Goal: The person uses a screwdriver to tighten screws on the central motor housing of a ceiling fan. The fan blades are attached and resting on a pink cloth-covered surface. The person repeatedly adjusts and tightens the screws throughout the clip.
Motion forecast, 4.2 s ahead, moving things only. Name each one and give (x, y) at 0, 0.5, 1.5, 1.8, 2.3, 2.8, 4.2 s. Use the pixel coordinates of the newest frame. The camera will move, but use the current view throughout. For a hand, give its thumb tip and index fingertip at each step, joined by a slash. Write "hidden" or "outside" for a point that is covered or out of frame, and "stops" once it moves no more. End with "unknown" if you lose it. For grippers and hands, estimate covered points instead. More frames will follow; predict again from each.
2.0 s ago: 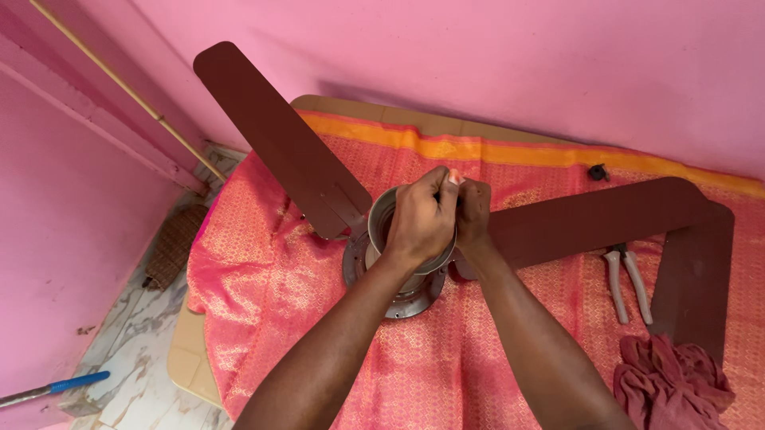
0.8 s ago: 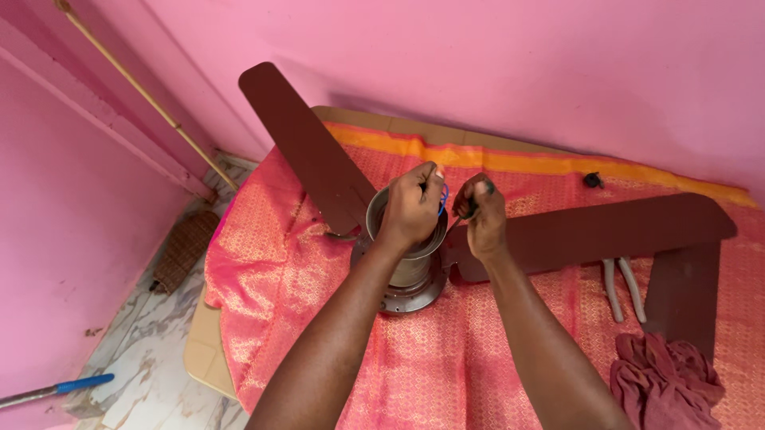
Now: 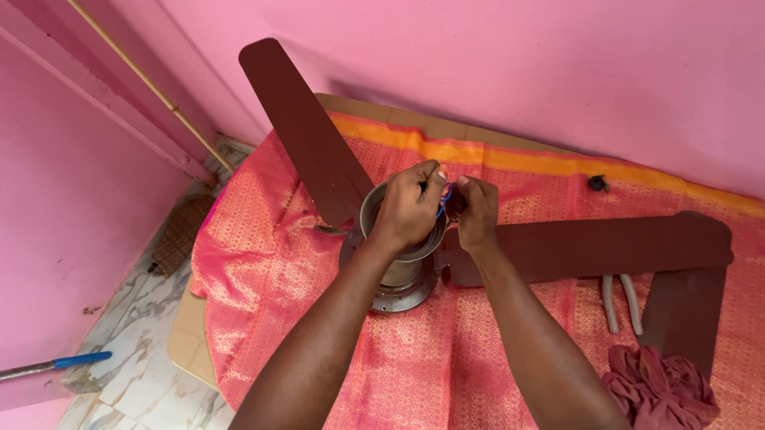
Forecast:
brown ceiling fan: (394, 259) (400, 259) (392, 266) (388, 270) (383, 281) (382, 273) (382, 273)
green-handled screwdriver: (458, 205) (462, 217) (469, 239) (511, 249) (536, 232) (552, 231) (469, 239)
left hand: (443, 167)/(433, 187) (460, 182)/(448, 201) (448, 187)/(435, 200) (431, 197)/(404, 179) (413, 215)/(410, 162) (500, 212)/(503, 201) (464, 235)/(475, 219)
right hand: (465, 176)/(464, 201) (469, 170)/(463, 195) (486, 218)/(476, 228) (549, 240)/(532, 241) (523, 261)/(524, 231) (619, 254)/(598, 202) (453, 251)/(466, 240)

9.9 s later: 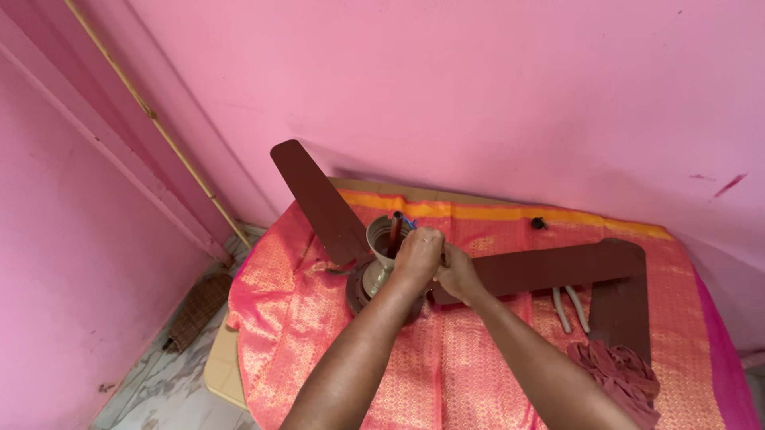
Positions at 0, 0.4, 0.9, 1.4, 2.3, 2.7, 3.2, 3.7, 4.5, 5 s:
left hand: (435, 253)/(435, 246) (432, 251)/(436, 239) (442, 254)/(439, 243) (438, 248)/(441, 237) (444, 252)/(444, 241) (446, 245)/(446, 240) (427, 239)/(381, 181) (416, 251)/(377, 209) (414, 256)/(378, 215) (414, 255)/(376, 217)
right hand: (427, 262)/(431, 248) (424, 261)/(432, 242) (435, 261)/(441, 248) (434, 257)/(436, 243) (437, 253)/(442, 240) (442, 257)/(445, 238) (455, 265)/(447, 259) (443, 259)/(459, 248) (433, 264)/(451, 256) (445, 267)/(439, 259)

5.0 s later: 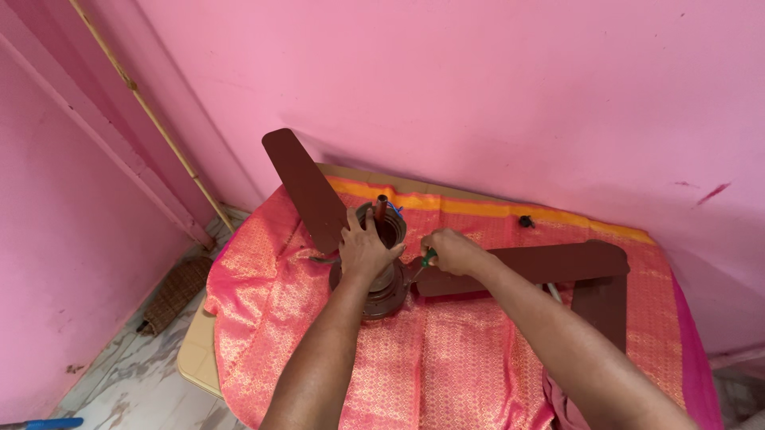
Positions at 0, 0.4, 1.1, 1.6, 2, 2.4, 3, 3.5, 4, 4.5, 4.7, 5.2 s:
green-handled screwdriver: (427, 260) (423, 261) (419, 259) (411, 262) (413, 264) (412, 266) (418, 259) (405, 251) (406, 253) (408, 254) stops
right hand: (433, 262)/(428, 253) (425, 246)/(426, 237) (421, 234)/(429, 228) (419, 258)/(415, 245) (413, 248)/(422, 244) (418, 264)/(409, 264) (420, 252)/(427, 240) (411, 246)/(407, 234) (414, 245)/(411, 231) (416, 247)/(414, 234) stops

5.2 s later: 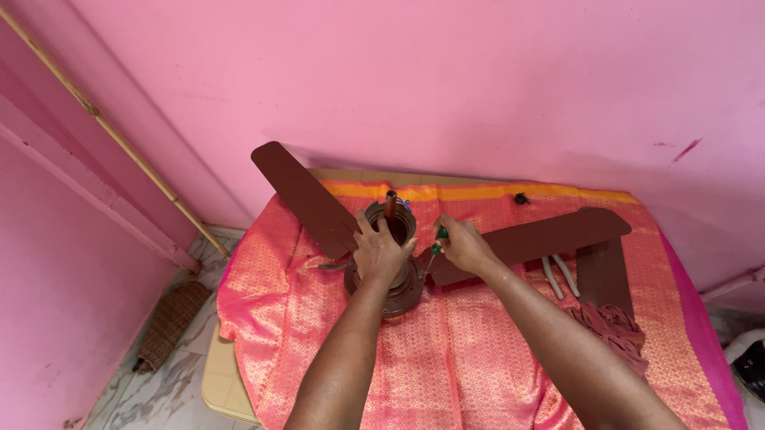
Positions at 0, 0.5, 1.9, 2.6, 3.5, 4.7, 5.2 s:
green-handled screwdriver: (436, 248) (435, 253) (430, 258) (445, 265) hidden hidden (440, 271)
left hand: (415, 242)/(379, 215) (421, 246)/(385, 220) (419, 246)/(382, 221) (423, 252)/(386, 225) (411, 213)/(399, 207) (411, 216)/(399, 210) (410, 211)/(393, 201)
right hand: (443, 241)/(439, 230) (436, 243)/(442, 231) (437, 253)/(438, 246) (453, 258)/(457, 252) (445, 256)/(453, 254) (442, 260)/(446, 250) (458, 274)/(464, 276)

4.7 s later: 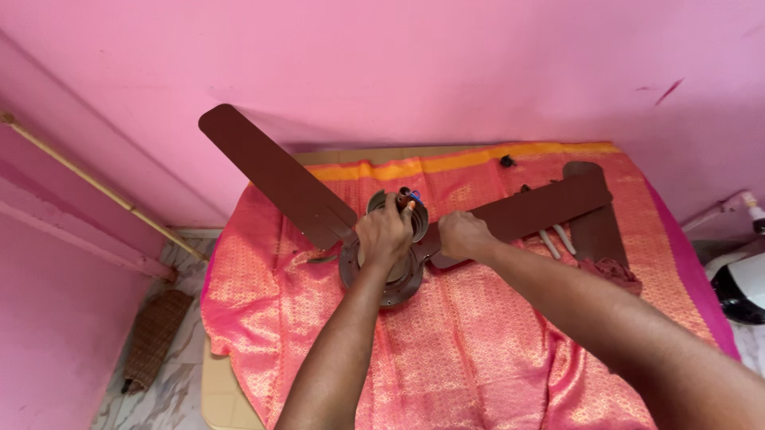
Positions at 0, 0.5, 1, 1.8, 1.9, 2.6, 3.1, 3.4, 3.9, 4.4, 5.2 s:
left hand: (410, 203)/(395, 198) (407, 198)/(387, 190) (402, 193)/(381, 186) (400, 192)/(383, 189) (400, 194)/(383, 191) (415, 202)/(396, 196) (431, 213)/(415, 210) (428, 216)/(413, 213) (429, 218)/(416, 212) (416, 207)/(398, 199) (413, 201)/(393, 195)
right hand: (447, 244)/(448, 233) (464, 256)/(470, 257) (471, 246)/(472, 244) (465, 247)/(466, 246) (465, 246)/(467, 246) (458, 252)/(460, 253) (463, 251)/(465, 248) (468, 248)/(470, 247) (463, 251)/(464, 246) (458, 248)/(460, 245) (473, 249)/(479, 251)

